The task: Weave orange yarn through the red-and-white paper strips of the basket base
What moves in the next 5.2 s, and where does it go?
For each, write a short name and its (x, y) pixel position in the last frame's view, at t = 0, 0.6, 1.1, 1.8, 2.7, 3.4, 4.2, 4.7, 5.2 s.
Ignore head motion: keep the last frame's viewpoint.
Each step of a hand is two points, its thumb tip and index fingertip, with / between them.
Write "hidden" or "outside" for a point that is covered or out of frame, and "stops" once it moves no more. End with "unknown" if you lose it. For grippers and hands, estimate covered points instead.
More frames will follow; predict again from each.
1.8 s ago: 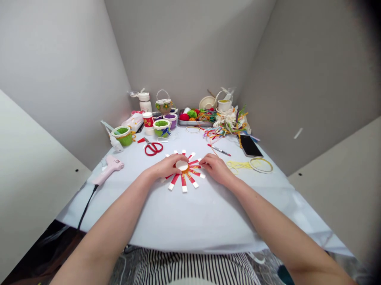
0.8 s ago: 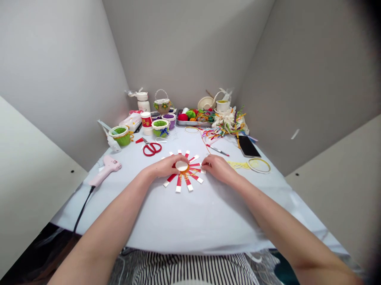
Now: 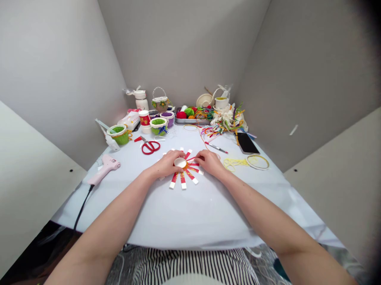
orange yarn strand: (196, 158) (210, 163) (206, 159) (196, 161) (211, 162) (195, 160) (199, 166) (211, 160) (195, 159)
right hand: (197, 159)/(196, 161) (205, 185)/(201, 188) (203, 172)/(202, 174) (196, 161)/(196, 163) (208, 181)/(204, 185) (196, 160)/(196, 163) (203, 167)/(200, 169) (211, 181)/(204, 185) (197, 159)/(197, 162)

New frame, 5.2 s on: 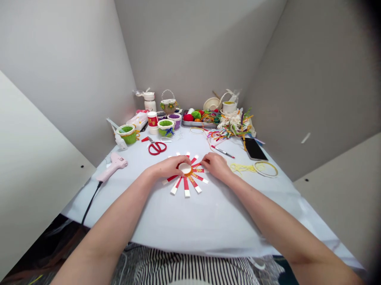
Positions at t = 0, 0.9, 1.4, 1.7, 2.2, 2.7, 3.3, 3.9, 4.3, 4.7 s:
orange yarn strand: (201, 162) (205, 165) (218, 166) (217, 160) (198, 159) (201, 161) (220, 165) (206, 169) (201, 163) (203, 164)
right hand: (203, 162)/(203, 165) (207, 166)/(204, 168) (214, 188)/(207, 188) (217, 175)/(210, 177) (199, 159)/(197, 161) (202, 161)/(200, 162) (214, 186)/(209, 189) (207, 169)/(207, 172) (202, 164)/(202, 166) (204, 163)/(202, 165)

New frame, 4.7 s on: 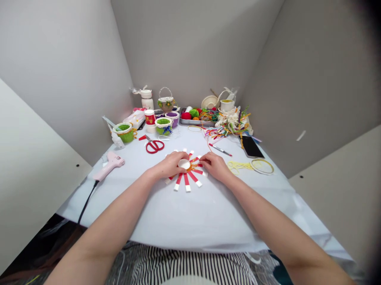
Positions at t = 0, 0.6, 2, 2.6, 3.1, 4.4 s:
orange yarn strand: (200, 162) (217, 164) (199, 163) (214, 162) (215, 160) (206, 149)
left hand: (186, 171)/(190, 161) (181, 171)/(190, 165) (185, 170)/(189, 160) (178, 170)/(188, 164) (179, 170)/(188, 164) (186, 174)/(191, 166)
right hand: (202, 161)/(199, 163) (212, 187)/(207, 191) (200, 163)/(198, 164) (210, 185)/(205, 189) (212, 181)/(206, 183) (208, 137)/(207, 138)

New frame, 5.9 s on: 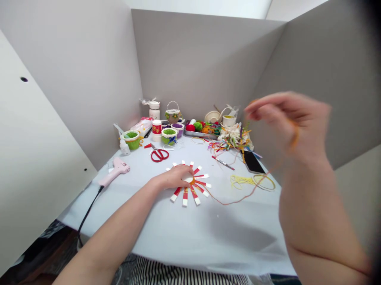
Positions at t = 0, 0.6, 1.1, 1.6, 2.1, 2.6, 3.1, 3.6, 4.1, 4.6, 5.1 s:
orange yarn ball: (207, 129) (207, 129) (207, 129) (207, 129) (207, 129) (216, 127) (215, 125) (194, 156) (185, 156) (181, 155) (192, 160)
orange yarn strand: (247, 196) (220, 179) (218, 176) (221, 178) (220, 173) (215, 169) (215, 169) (215, 169) (219, 185) (216, 185) (220, 193)
left hand: (190, 186)/(194, 178) (190, 185)/(194, 178) (189, 185)/(194, 179) (190, 186)/(194, 179) (190, 185)/(195, 178) (189, 185)/(194, 178) (190, 185)/(195, 178) (191, 166)/(188, 156) (188, 161)/(185, 154) (182, 159)/(180, 151) (193, 167)/(189, 158)
right hand: (263, 102)/(253, 105) (206, 139)/(206, 138) (203, 121)/(203, 120) (236, 60)/(243, 43) (233, 96)/(231, 101) (213, 130)/(216, 129) (213, 128)/(217, 121) (196, 161)/(196, 149) (194, 163)/(192, 159) (201, 158)/(197, 158) (196, 166)/(193, 156)

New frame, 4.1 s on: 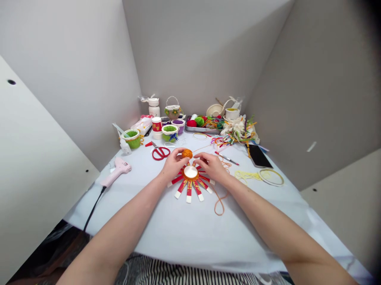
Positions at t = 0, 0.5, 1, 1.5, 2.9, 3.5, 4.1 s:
orange yarn ball: (187, 154) (183, 153) (194, 157) (194, 158) (195, 158) (185, 152) (194, 156)
orange yarn strand: (223, 182) (219, 183) (223, 192) (223, 192) (221, 185) (219, 166) (222, 184)
left hand: (189, 159)/(186, 151) (182, 156)/(181, 148) (194, 164)/(190, 155) (194, 164)/(192, 156) (196, 165)/(193, 155) (184, 152)/(184, 147) (194, 158)/(192, 152)
right hand: (196, 160)/(193, 156) (203, 155)/(199, 155) (198, 163)/(194, 153) (198, 163)/(195, 154) (205, 157)/(206, 158) (224, 140)/(229, 144) (196, 164)/(194, 151)

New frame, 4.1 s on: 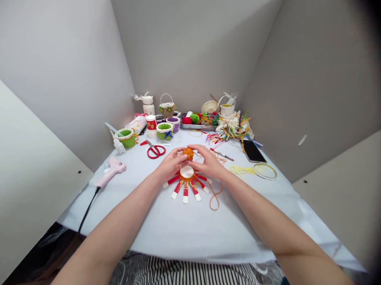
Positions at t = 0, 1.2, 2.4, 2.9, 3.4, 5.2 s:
orange yarn ball: (188, 154) (185, 152) (177, 147) (175, 146) (180, 149) (200, 119)
orange yarn strand: (217, 178) (217, 178) (213, 161) (216, 160) (213, 163) (212, 160)
left hand: (188, 155)/(186, 150) (181, 156)/(181, 156) (174, 151)/(173, 152) (174, 148)/(172, 149) (179, 150)/(176, 152) (173, 151)/(172, 150)
right hand: (191, 161)/(188, 148) (191, 160)/(189, 154) (217, 137)/(212, 140) (220, 142)/(220, 133) (204, 144)/(200, 147) (196, 125)/(197, 123)

